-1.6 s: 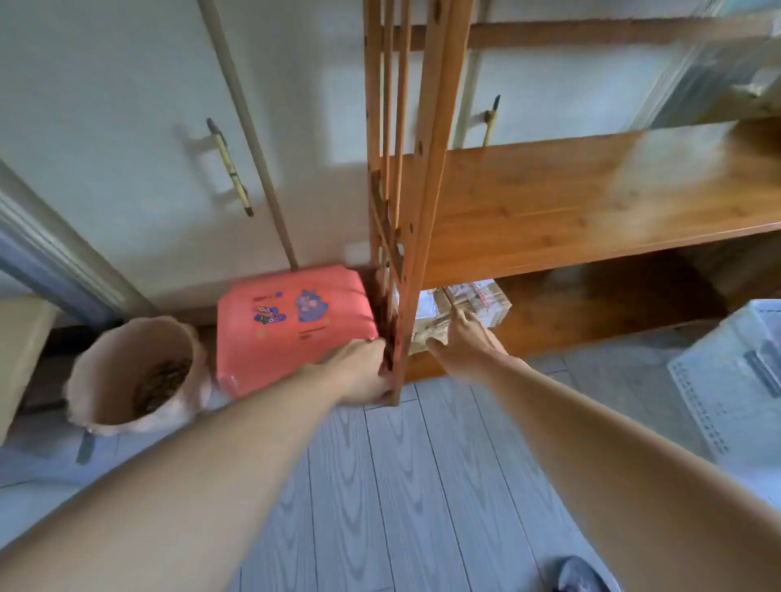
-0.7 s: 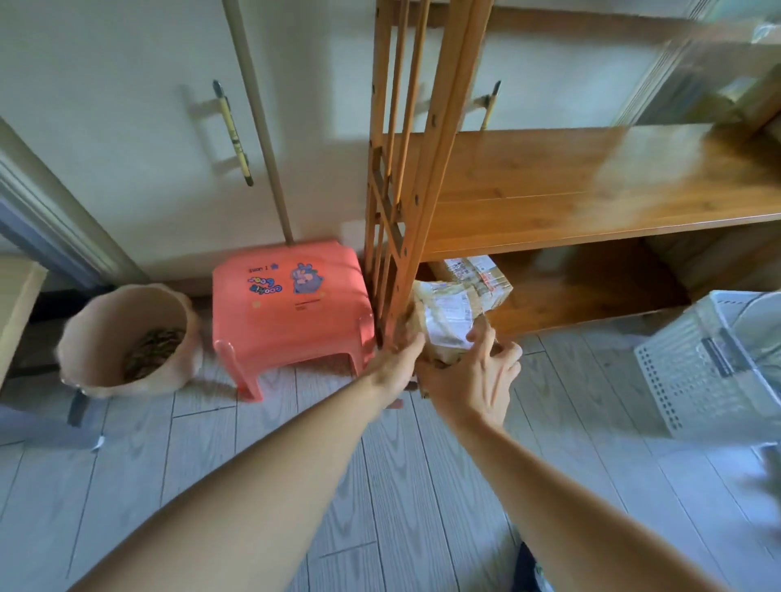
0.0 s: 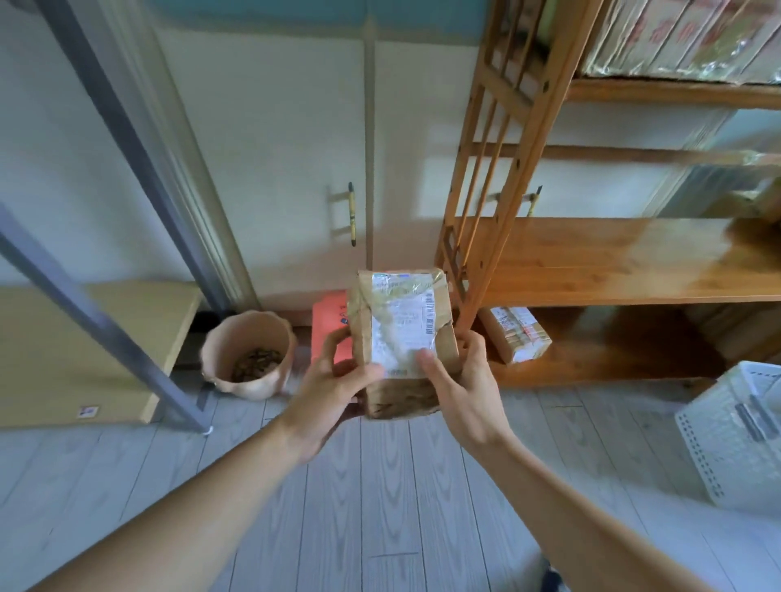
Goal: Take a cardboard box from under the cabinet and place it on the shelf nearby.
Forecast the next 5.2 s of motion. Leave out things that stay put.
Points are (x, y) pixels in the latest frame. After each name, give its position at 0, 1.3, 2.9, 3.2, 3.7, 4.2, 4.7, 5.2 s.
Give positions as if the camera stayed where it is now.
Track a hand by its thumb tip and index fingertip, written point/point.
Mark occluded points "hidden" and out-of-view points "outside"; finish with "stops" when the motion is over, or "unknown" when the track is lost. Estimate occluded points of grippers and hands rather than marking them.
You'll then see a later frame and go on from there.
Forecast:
crumpled taped cardboard box: (402, 342) (348, 290) (346, 304) (314, 314) (107, 345) outside outside outside
left hand: (388, 370)/(371, 329) (271, 253)/(262, 227) (301, 338)/(295, 268) (262, 365)/(256, 307) outside outside outside outside
right hand: (417, 348)/(438, 332) (409, 276)/(374, 281) (405, 323)/(412, 290) (336, 317)/(387, 301) outside/(146, 326) outside outside outside

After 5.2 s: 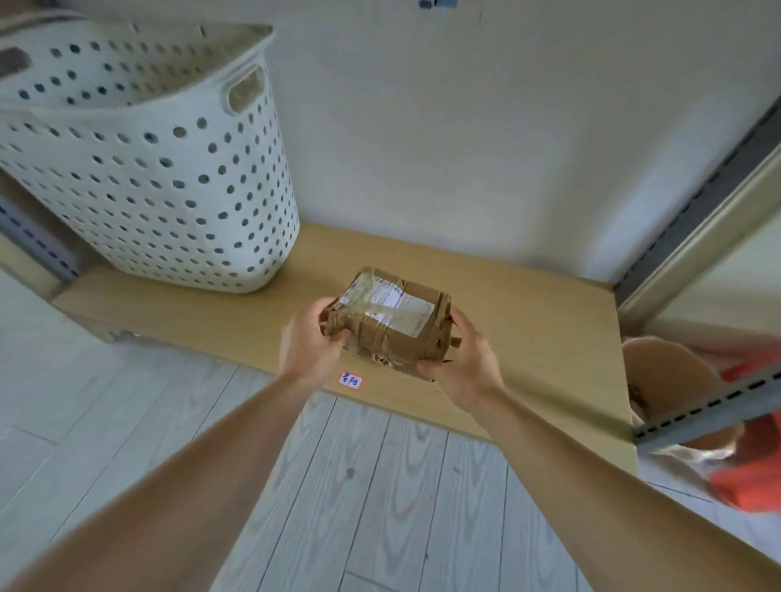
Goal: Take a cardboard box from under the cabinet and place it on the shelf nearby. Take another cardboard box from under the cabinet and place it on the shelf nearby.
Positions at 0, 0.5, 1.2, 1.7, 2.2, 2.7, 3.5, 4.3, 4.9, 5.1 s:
crumpled taped cardboard box: (389, 321) (368, 310) stops
left hand: (349, 335)/(346, 308) (326, 334)/(307, 288) outside outside outside outside outside unknown
right hand: (418, 366)/(441, 303) (415, 365)/(445, 298) outside outside outside outside outside unknown

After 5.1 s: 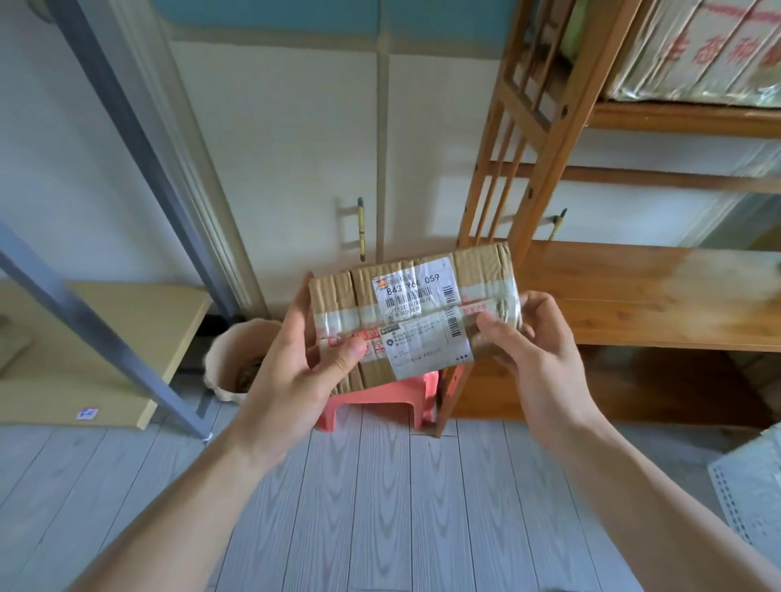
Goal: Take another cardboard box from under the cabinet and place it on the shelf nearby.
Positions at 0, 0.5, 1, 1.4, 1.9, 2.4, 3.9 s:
rectangular cardboard box with red-printed tape: (415, 317) (364, 341) (348, 329) (270, 340) outside outside (72, 347)
left hand: (363, 348)/(352, 290) (258, 298)/(309, 329) (248, 302)/(292, 319) (168, 371)/(187, 333) outside outside (6, 360)/(29, 350)
right hand: (481, 320)/(502, 313) (471, 303)/(442, 305) (437, 303)/(427, 299) (361, 366)/(366, 328) (109, 393)/(124, 350) outside (75, 374)/(130, 347)

